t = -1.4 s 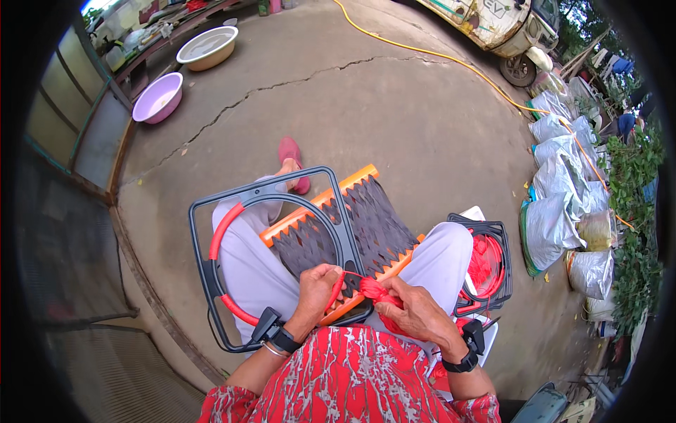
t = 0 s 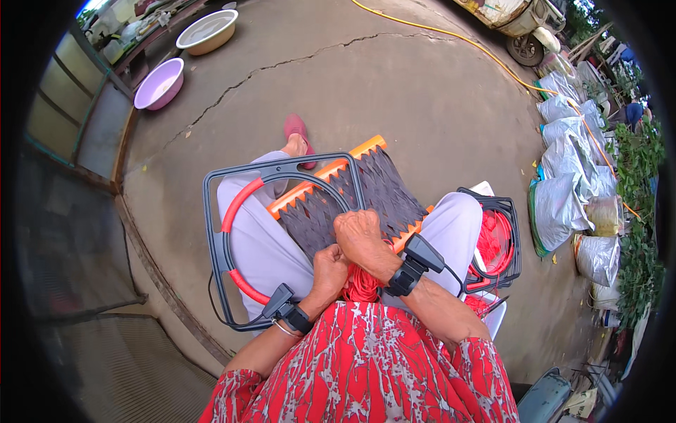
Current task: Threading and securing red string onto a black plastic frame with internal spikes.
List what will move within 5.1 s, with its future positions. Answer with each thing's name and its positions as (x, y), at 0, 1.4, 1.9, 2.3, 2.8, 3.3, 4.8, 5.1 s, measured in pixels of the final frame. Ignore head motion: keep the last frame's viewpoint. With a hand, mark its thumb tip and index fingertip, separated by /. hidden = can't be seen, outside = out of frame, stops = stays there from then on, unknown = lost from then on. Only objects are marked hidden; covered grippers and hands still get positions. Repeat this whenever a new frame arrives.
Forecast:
bundle of red string: (361, 282) (422, 269) (422, 265) (422, 256) (440, 258) (444, 249) (372, 256) (359, 264)
left hand: (349, 252)/(353, 254) (346, 242)/(350, 251) (356, 249)/(355, 258) (355, 246)/(354, 255) (343, 246)/(348, 252) (342, 239)/(345, 246) (339, 235)/(341, 241) (347, 244)/(349, 251)
right hand: (337, 233)/(344, 229) (431, 240)/(426, 242) (431, 238)/(427, 239) (433, 226)/(427, 230) (457, 240)/(449, 228) (465, 224)/(454, 215) (350, 249)/(353, 232) (360, 261)/(364, 246)

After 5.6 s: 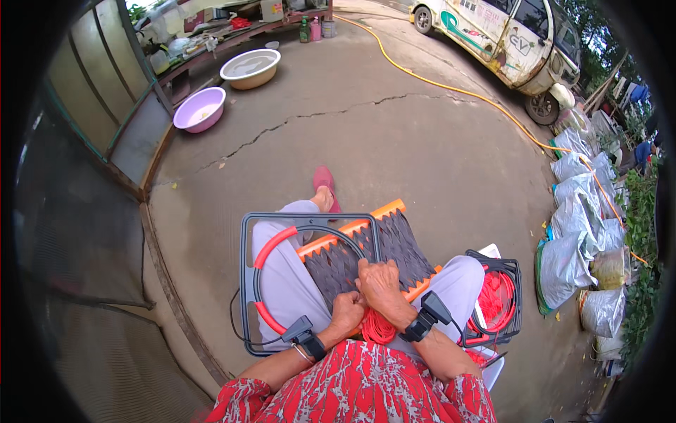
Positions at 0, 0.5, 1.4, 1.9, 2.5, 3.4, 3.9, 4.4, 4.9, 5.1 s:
black plastic frame with red-wrapped ring: (312, 283) (313, 276) (309, 274) (309, 273) (304, 276) (305, 277) (302, 269) (308, 264) (312, 271) (312, 278)
bundle of red string: (377, 323) (379, 320) (360, 302) (343, 283) (484, 316) (380, 322) (388, 317) (358, 304) (373, 319) (374, 320)
left hand: (365, 297)/(365, 307) (372, 297)/(369, 302) (367, 298)/(363, 302) (360, 296)/(356, 301) (357, 290)/(359, 297) (358, 289)/(360, 296) (347, 288)/(345, 292) (350, 291)/(346, 292) (362, 297)/(361, 295) (365, 299)/(364, 295)
right hand: (358, 280)/(366, 272) (359, 282)/(363, 277) (341, 277)/(347, 266) (336, 281)/(344, 271) (497, 306)/(484, 294) (385, 329)/(388, 317) (360, 300)/(362, 296) (357, 306)/(360, 301) (396, 289)/(398, 287) (391, 300)/(388, 298)

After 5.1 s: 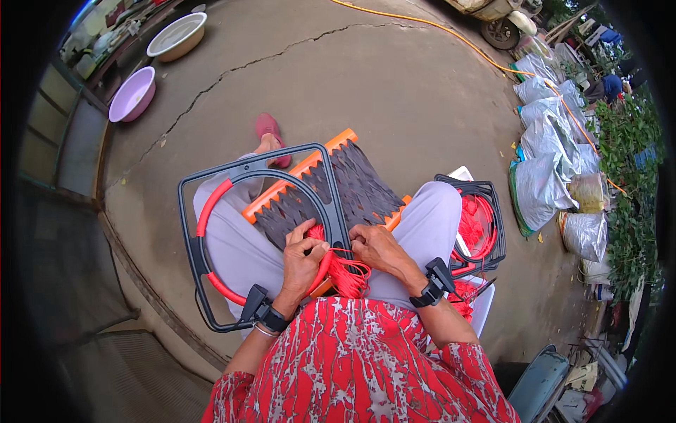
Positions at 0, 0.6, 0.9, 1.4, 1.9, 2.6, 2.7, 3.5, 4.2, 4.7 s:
bundle of red string: (342, 269) (342, 274) (342, 278) (320, 227) (306, 227) (497, 255) (503, 266) (365, 272) (342, 265) (341, 266)
left hand: (327, 248)/(326, 243) (330, 250)/(329, 247) (330, 249)/(332, 254) (330, 246)/(332, 254) (326, 247)/(328, 255) (323, 242)/(325, 248) (323, 241)/(325, 243) (326, 240)/(326, 247) (323, 234)/(323, 239) (329, 248)/(330, 252)
right hand: (356, 243)/(354, 241) (317, 228)/(323, 224) (306, 236)/(314, 226) (305, 203)/(316, 201) (303, 226)/(312, 217) (507, 237)/(495, 232) (515, 248)/(507, 244) (374, 284)/(372, 264) (345, 260)/(352, 250) (338, 238)/(339, 226)

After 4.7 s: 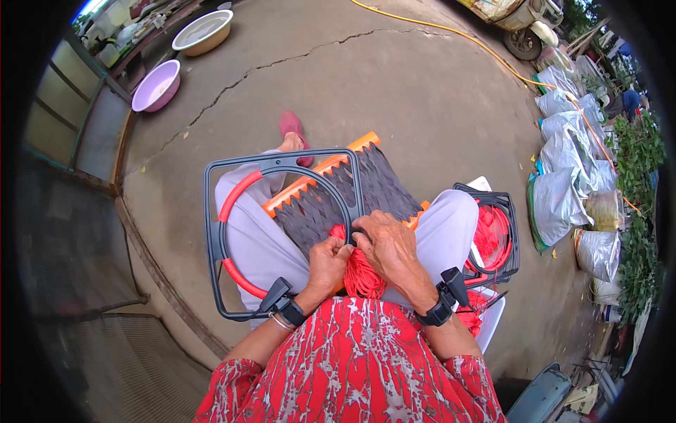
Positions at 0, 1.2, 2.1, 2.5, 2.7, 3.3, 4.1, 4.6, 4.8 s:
bundle of red string: (358, 266) (321, 221) (477, 276) (392, 274) (368, 280) (355, 266) (362, 274) (331, 218) (324, 215)
left hand: (348, 247)/(349, 251) (347, 243)/(349, 248) (339, 240)/(342, 244) (337, 239)/(341, 243) (341, 240)/(344, 243) (347, 243)/(343, 243) stops
right hand: (359, 237)/(360, 226) (316, 229)/(330, 221) (485, 255)/(486, 258) (392, 273)/(399, 272) (359, 282)/(375, 277) (352, 263)/(357, 254) (336, 225)/(338, 222) (323, 191)/(331, 192) (321, 205)/(339, 208)

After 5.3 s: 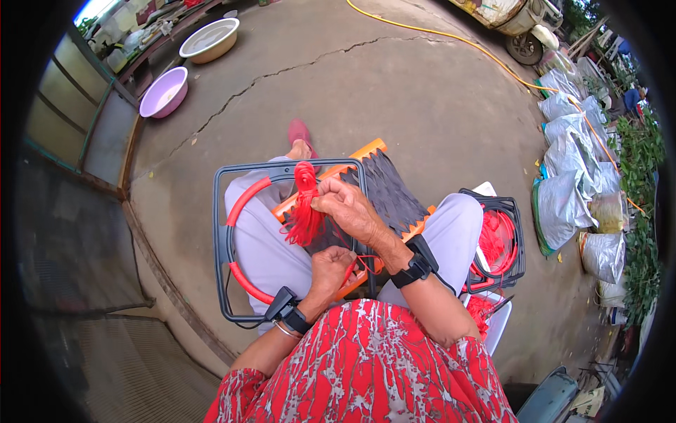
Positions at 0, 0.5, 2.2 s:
bundle of red string: (304, 206) (494, 265) (388, 257)
right hand: (318, 202)/(319, 201) (505, 249)/(499, 250) (375, 257)/(380, 264)

